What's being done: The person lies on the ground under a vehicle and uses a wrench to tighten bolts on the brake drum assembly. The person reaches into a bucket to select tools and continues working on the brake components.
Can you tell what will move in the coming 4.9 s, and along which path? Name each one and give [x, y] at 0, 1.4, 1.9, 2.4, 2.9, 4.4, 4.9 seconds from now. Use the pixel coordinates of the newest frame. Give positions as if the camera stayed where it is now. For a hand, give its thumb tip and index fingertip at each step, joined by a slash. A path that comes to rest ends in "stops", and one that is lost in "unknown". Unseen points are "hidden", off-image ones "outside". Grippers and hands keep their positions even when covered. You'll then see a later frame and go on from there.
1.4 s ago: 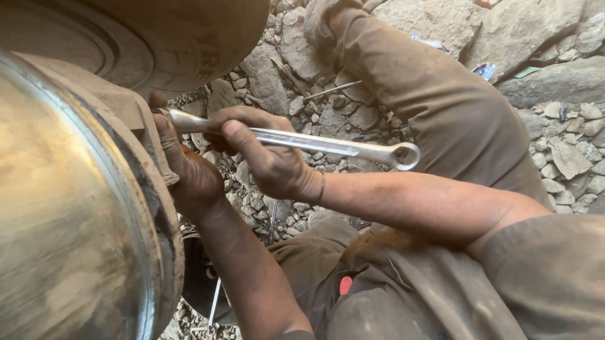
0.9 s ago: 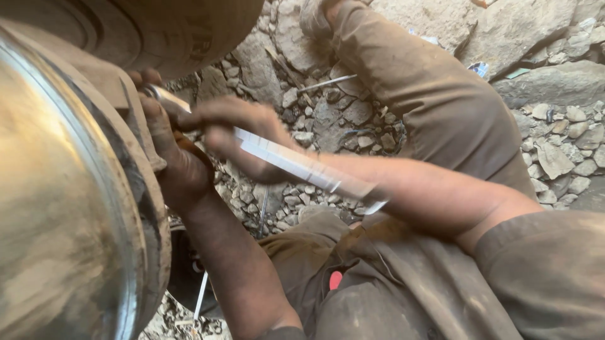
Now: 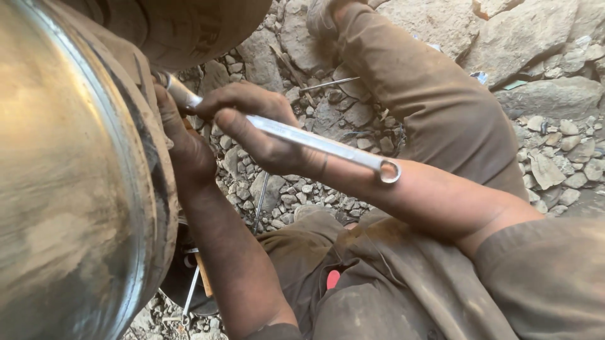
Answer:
long silver ring wrench: [279, 131] [283, 80] outside [260, 25] [290, 117] outside [283, 55]
left hand: [154, 91]/[179, 94] [164, 98]/[163, 78] [172, 88]/[178, 84] [159, 89]/[170, 87] [164, 105]/[154, 74] [175, 92]/[182, 95] [157, 99]/[164, 94]
right hand: [225, 111]/[210, 108] [241, 52]/[229, 82] outside/[198, 17] outside/[207, 40] [243, 86]/[229, 101] outside/[199, 12] [219, 21]/[214, 63]

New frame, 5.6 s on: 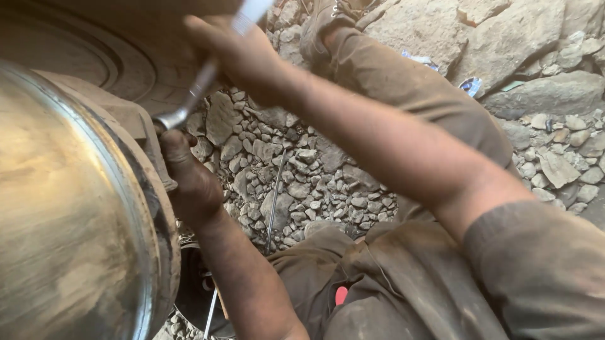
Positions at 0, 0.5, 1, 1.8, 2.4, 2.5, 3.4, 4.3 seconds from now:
long silver ring wrench: [230, 42] [279, 153] [214, 45] [267, 76] [225, 51] [288, 49] [363, 141] [378, 150]
left hand: [166, 136]/[181, 136] [170, 134]/[167, 117] [181, 129]/[173, 117] [178, 133]/[177, 112] [200, 129]/[199, 114] [248, 131]/[231, 117] [298, 319]/[298, 318] [301, 303]/[303, 304]
right hand: [197, 34]/[207, 64] [246, 125]/[236, 137] [198, 20]/[202, 44] [242, 58]/[233, 83] [218, 44]/[215, 40] [266, 74]/[261, 62] [359, 158]/[373, 153] [391, 162]/[391, 155]

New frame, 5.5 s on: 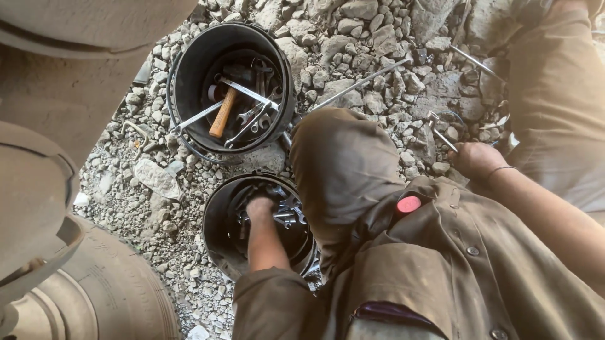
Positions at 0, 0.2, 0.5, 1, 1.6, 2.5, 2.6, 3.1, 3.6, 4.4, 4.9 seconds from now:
black bucket of spanners: [260, 229] [260, 229] [260, 229] [260, 229] [260, 229] [259, 228] [259, 228] [278, 220] stops
left hand: [276, 206]/[273, 207] [283, 205]/[278, 204] [275, 207]/[267, 207] [269, 213]/[267, 211] [263, 193]/[257, 191] [310, 205]/[304, 205] [312, 199]/[303, 199] [273, 190]/[270, 192] [278, 227]/[279, 234] [270, 182]/[275, 178] [273, 185]/[276, 181]

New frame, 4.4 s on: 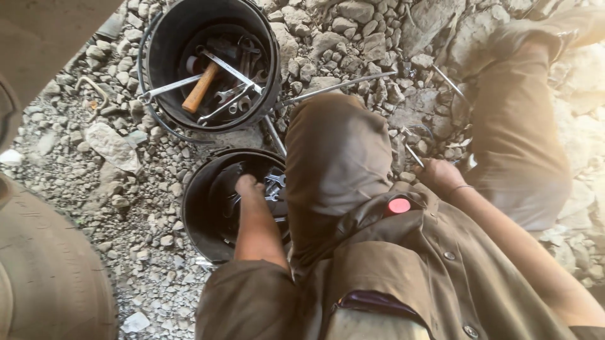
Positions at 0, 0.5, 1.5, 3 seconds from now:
left hand: [243, 171]/[248, 168] [245, 174]/[249, 171] [249, 177]/[248, 175] [253, 210]/[247, 214]

